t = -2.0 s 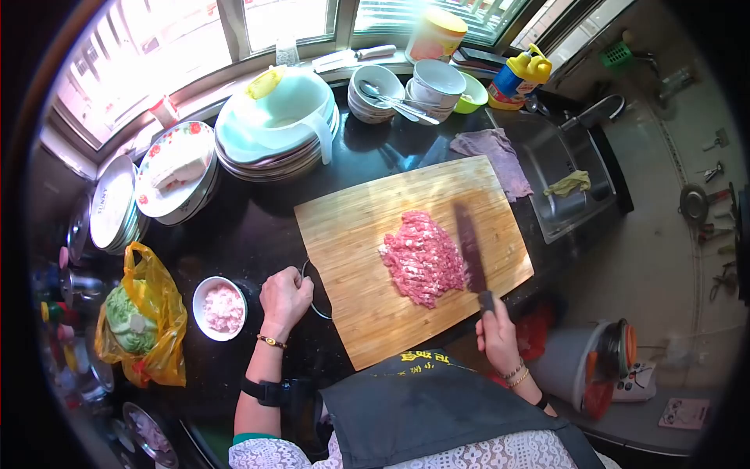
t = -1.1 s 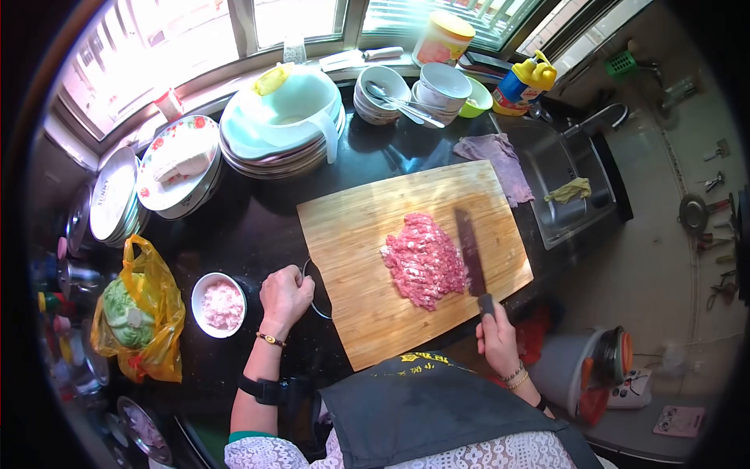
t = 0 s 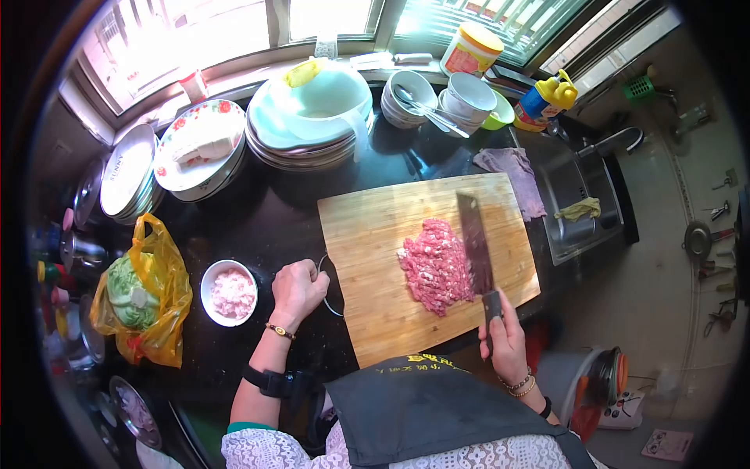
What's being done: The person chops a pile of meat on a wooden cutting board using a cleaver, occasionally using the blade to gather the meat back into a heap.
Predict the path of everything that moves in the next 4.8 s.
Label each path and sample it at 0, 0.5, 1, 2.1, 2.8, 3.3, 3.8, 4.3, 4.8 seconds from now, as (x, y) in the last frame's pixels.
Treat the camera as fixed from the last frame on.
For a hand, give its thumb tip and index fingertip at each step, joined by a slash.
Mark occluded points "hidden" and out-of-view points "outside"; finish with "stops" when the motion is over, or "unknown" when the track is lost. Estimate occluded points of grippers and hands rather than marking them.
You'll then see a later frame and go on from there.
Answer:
steel cleaver with dark handle: (478, 253) (455, 261) (483, 252) (444, 267) (451, 269) (430, 276) (435, 268) (430, 275) (421, 283)
right hand: (494, 319)/(497, 289) (470, 319)/(471, 294) (489, 328)/(490, 299) (466, 326)/(463, 305) (472, 335)/(463, 326) (456, 331)/(450, 330) (457, 336)/(453, 335) (461, 337)/(454, 334) (454, 340)/(450, 339)

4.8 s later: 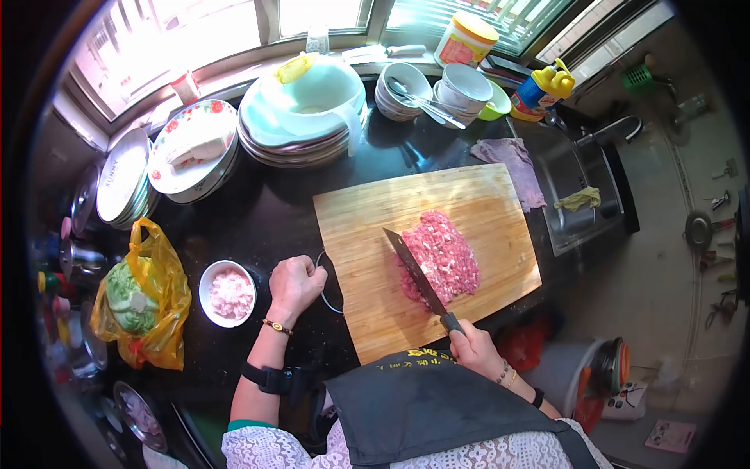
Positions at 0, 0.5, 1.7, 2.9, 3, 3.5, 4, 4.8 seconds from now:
steel cleaver with dark handle: (420, 278) (416, 285) (414, 318) (507, 232) (510, 234) (460, 238) (441, 246) (426, 252)
pile of pink minced meat: (439, 259) (439, 259) (439, 259) (439, 259) (439, 259) (439, 259) (451, 247) (455, 250)
right hand: (455, 334)/(451, 334) (450, 343)/(449, 337) (460, 357)/(459, 348) (517, 297)/(502, 291) (512, 302)/(503, 291) (484, 294)/(481, 272) (474, 309)/(467, 286) (463, 298)/(447, 292)

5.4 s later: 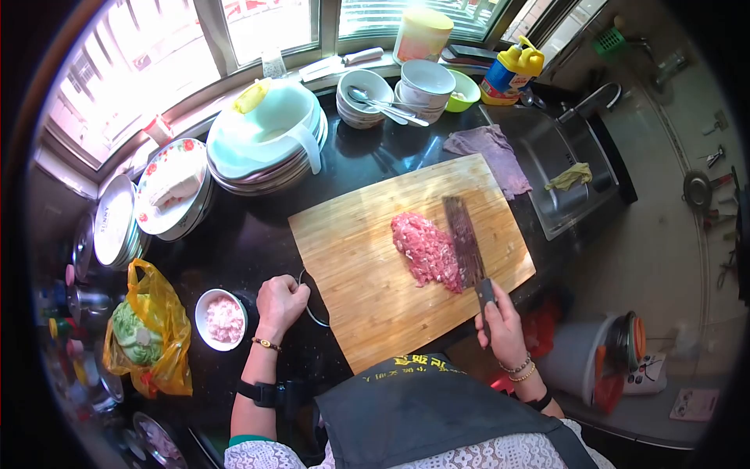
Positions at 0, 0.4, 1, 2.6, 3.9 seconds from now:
steel cleaver with dark handle: (466, 249) (484, 242) (480, 254) (481, 266) (475, 256)
right hand: (488, 306)/(488, 280) (492, 315)/(499, 285) (492, 319)/(495, 295) (495, 321)/(495, 302) (488, 321)/(491, 295)

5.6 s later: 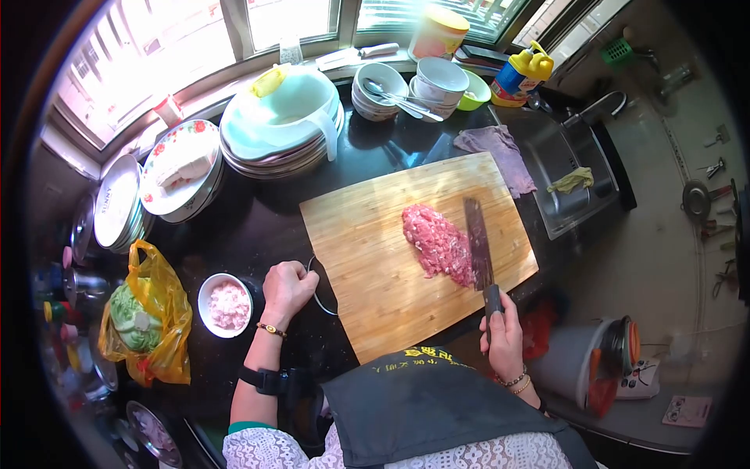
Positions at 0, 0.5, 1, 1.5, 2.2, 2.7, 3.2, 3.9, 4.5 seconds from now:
steel cleaver with dark handle: (479, 252) (474, 255) (499, 236) (470, 248) (457, 243) (468, 197) (438, 221) (428, 231) (433, 254)
right hand: (493, 312)/(493, 291) (491, 312)/(491, 290) (495, 314)/(498, 288) (489, 308)/(489, 284) (480, 300)/(480, 273) (512, 257)/(500, 233) (496, 242)/(480, 221) (491, 248)/(471, 230) (499, 264)/(479, 245)

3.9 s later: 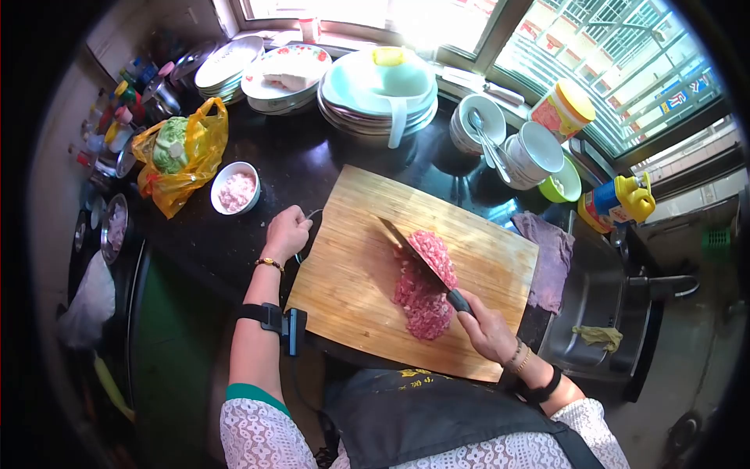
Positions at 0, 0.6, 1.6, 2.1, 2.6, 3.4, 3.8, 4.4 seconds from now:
steel cleaver with dark handle: (420, 260) (407, 280) (420, 305) (410, 313) (435, 299) (440, 263) (427, 312) (461, 296)
pile of pink minced meat: (425, 285) (425, 285) (425, 285) (425, 285) (425, 285) (421, 290) (417, 324) (416, 310)
right hand: (461, 319)/(457, 290) (455, 338)/(452, 307) (463, 365)/(460, 341) (455, 368)/(453, 345) (479, 353)/(472, 345) (485, 297)/(486, 288) (484, 352)/(470, 328) (451, 378)/(454, 367)

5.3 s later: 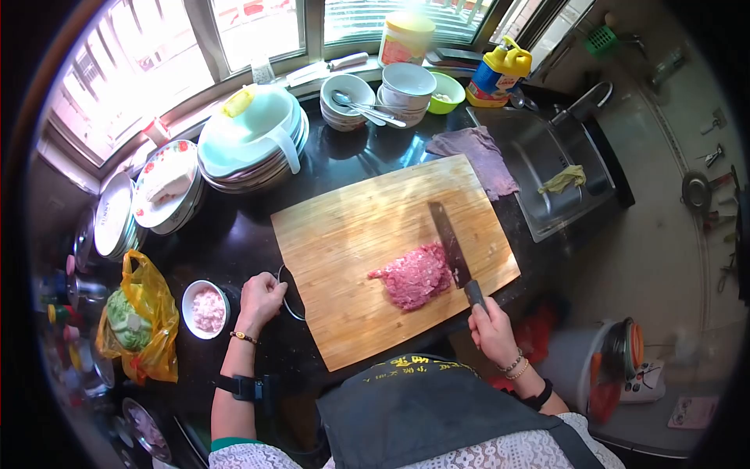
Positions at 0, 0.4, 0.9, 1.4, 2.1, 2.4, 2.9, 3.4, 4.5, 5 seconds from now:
steel cleaver with dark handle: (452, 251) (464, 253) (461, 245) (442, 255) (445, 257) (440, 252) (437, 258) (455, 246) (417, 272) (423, 263)
right hand: (475, 305)/(470, 307) (481, 316)/(476, 312) (479, 313)/(478, 289) (467, 312)/(466, 287) (472, 317)/(469, 293) (469, 324)/(467, 296) (467, 318)/(464, 292) (470, 324)/(468, 296) (449, 334)/(449, 306) (447, 341)/(445, 312)

